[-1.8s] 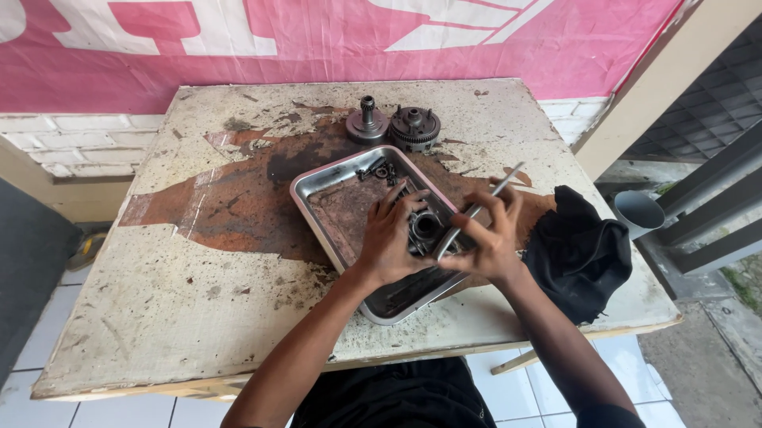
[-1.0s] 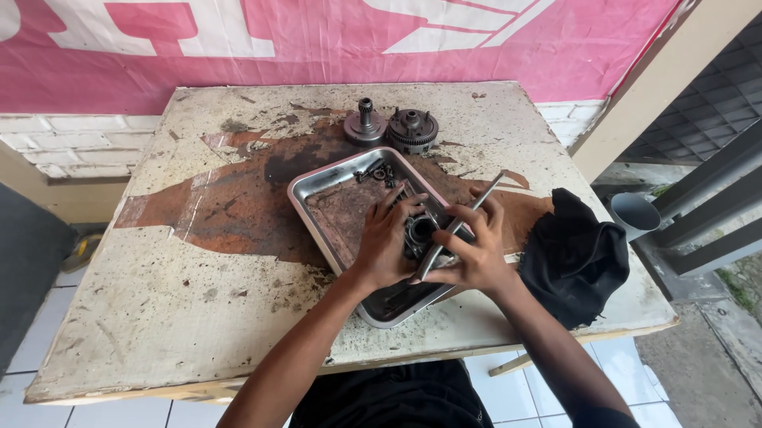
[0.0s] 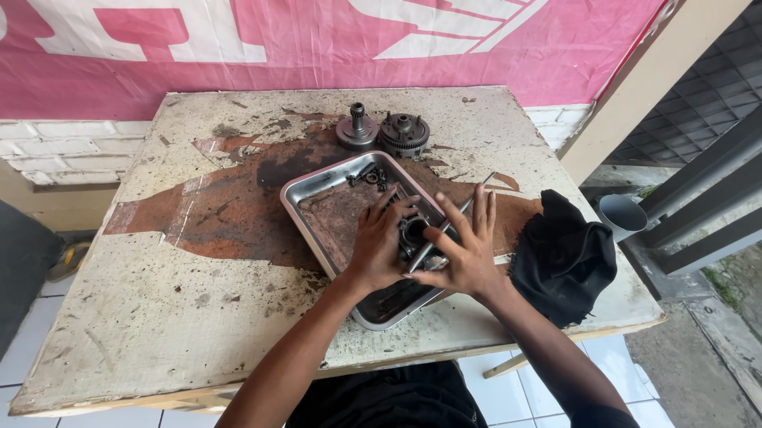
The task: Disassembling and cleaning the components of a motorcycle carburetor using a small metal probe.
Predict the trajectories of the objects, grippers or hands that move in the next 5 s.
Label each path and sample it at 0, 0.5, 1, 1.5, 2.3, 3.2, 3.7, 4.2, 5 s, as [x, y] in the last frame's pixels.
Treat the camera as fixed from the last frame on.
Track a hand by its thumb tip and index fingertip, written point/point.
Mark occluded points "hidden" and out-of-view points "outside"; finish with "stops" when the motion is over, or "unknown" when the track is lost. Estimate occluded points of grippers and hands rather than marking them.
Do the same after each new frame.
long metal pry tool: [449, 224] [453, 225] [491, 200] [480, 216] [467, 221] [476, 219] [469, 222] [470, 221] [469, 230]
right hand: [404, 277]/[425, 236] [408, 278]/[423, 246] [449, 230]/[458, 214] [443, 245]/[450, 228] [435, 251]/[438, 233] [450, 244]/[449, 228] [446, 242]/[445, 227] [448, 246]/[446, 228] [434, 260]/[440, 240]

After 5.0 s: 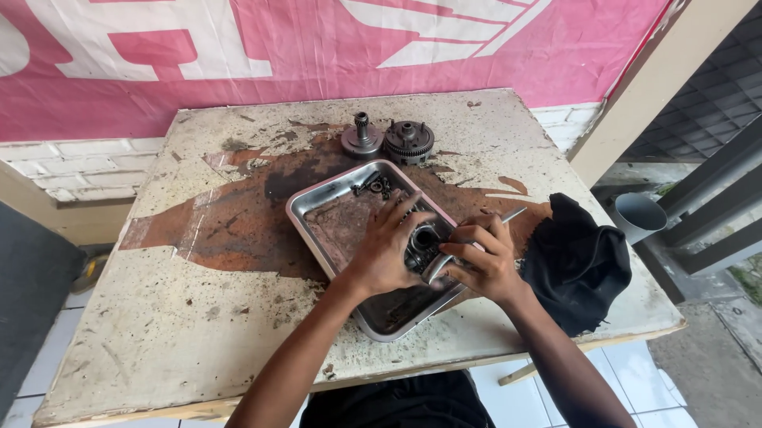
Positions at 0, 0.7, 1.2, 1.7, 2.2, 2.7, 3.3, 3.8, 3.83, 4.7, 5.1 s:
long metal pry tool: [470, 240] [487, 223] [490, 223] [505, 215] [504, 217] [490, 227] [508, 213] [514, 215] [515, 215] [475, 232] [463, 249]
left hand: [438, 290]/[437, 213] [428, 265]/[422, 229] [432, 264]/[423, 228] [434, 263]/[424, 229] [432, 264]/[424, 228] [438, 257]/[427, 222] [432, 260]/[423, 224] [435, 261]/[425, 224] [436, 262]/[425, 225] [440, 258]/[425, 223] [446, 263]/[428, 226]
right hand: [436, 271]/[442, 250] [446, 249]/[456, 231] [451, 247]/[465, 230] [465, 235]/[481, 221] [459, 234]/[476, 221] [452, 247]/[464, 229] [465, 228]/[479, 216] [469, 229]/[485, 218] [467, 232]/[483, 220] [439, 259]/[448, 242] [422, 274]/[433, 256]

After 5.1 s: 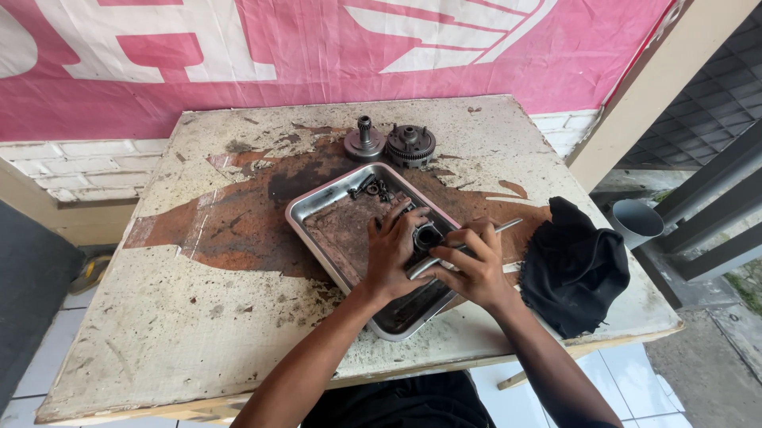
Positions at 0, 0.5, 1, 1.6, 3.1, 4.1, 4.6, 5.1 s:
long metal pry tool: [463, 246] [469, 240] [468, 245] [475, 231] [512, 220] [454, 238] [422, 231] [483, 193]
cast metal engine part: [425, 243] [426, 242] [424, 243] [423, 239] [426, 245] [418, 242] [388, 241] [388, 242]
left hand: [445, 261]/[428, 224] [440, 255]/[428, 223] [440, 259]/[429, 223] [439, 259]/[425, 221] [437, 259]/[428, 226] [440, 265]/[422, 223] [408, 257]/[397, 212] [400, 257]/[390, 223]
right hand: [422, 271]/[433, 254] [431, 262]/[441, 245] [428, 269]/[437, 251] [439, 258]/[451, 240] [470, 231]/[482, 223] [414, 288]/[432, 249] [387, 283]/[401, 241] [450, 187]/[470, 186]

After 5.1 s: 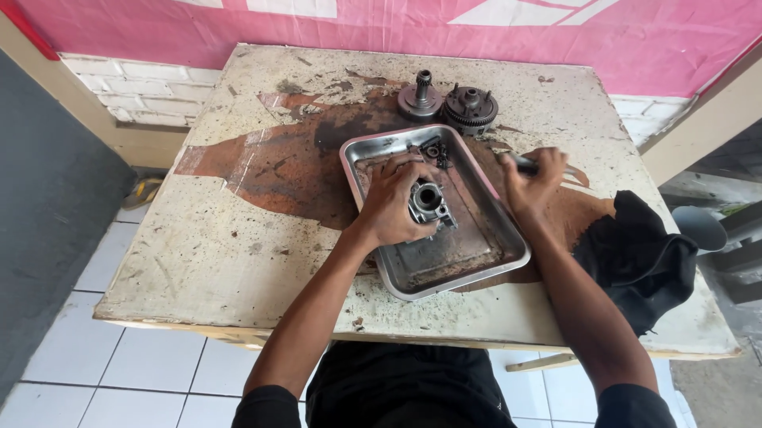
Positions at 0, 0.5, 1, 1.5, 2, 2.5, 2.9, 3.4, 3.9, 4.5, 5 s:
long metal pry tool: [536, 168] [518, 176] [496, 184] [476, 203] [478, 186] [478, 191] [471, 205] [473, 207] [468, 204] [481, 193] [482, 192]
cast metal engine part: [425, 202] [410, 199] [415, 200] [416, 205] [419, 200] stops
left hand: [435, 220]/[431, 183] [419, 217]/[414, 176] [418, 218]/[417, 178] [439, 224]/[423, 182] [428, 220]/[421, 180] stops
right hand: [501, 155]/[523, 158] [468, 166]/[491, 168] [448, 204]/[471, 185] [426, 232]/[450, 212] [438, 209]/[456, 190] [434, 214]/[455, 193] [423, 228]/[444, 207] [428, 228]/[446, 211] [420, 224]/[440, 209] [433, 209]/[451, 194] [434, 208]/[455, 191]

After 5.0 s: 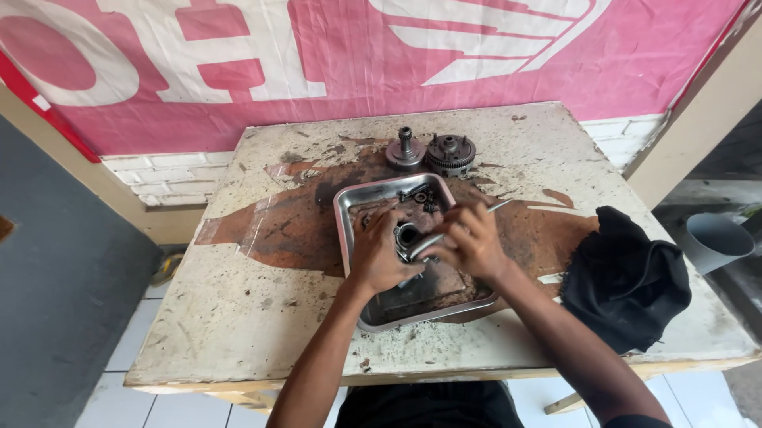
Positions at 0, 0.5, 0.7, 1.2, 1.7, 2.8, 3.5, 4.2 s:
long metal pry tool: [457, 227] [450, 230] [456, 224] [454, 229] [453, 235] [457, 226] [448, 239] [464, 225]
right hand: [417, 248]/[434, 230] [414, 255]/[428, 236] [423, 249]/[437, 228] [416, 252]/[433, 231] [413, 259]/[431, 237] [423, 254]/[439, 232] [413, 263]/[429, 242] [429, 247]/[447, 227]

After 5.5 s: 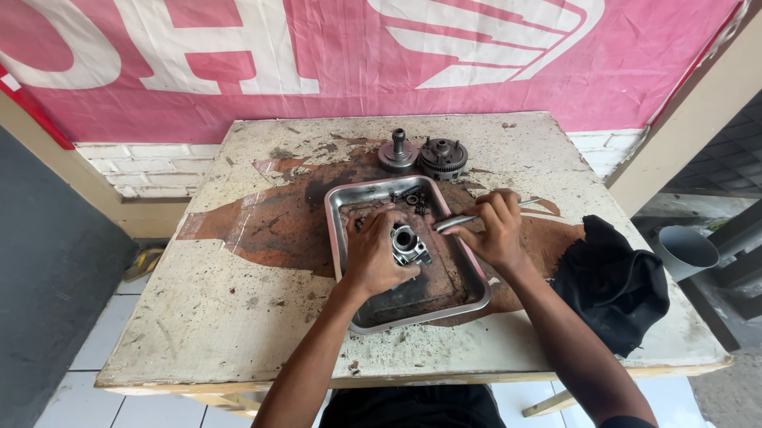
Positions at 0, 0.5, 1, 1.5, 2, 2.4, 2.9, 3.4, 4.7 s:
long metal pry tool: [485, 213] [491, 208] [479, 213] [478, 210] [476, 212] [458, 224] [464, 225] stops
left hand: [413, 260]/[401, 226] [413, 261]/[401, 227] [412, 262]/[400, 226] [411, 263]/[398, 227] [415, 261]/[403, 225] [416, 259]/[400, 224] [418, 244]/[400, 228] [418, 239]/[399, 231] [422, 250]/[401, 230]
right hand: [446, 229]/[467, 213] [449, 222]/[472, 208] [437, 230]/[460, 215] [438, 224]/[459, 211] [433, 227]/[454, 214] [418, 242]/[437, 226] [425, 236]/[448, 227] stops

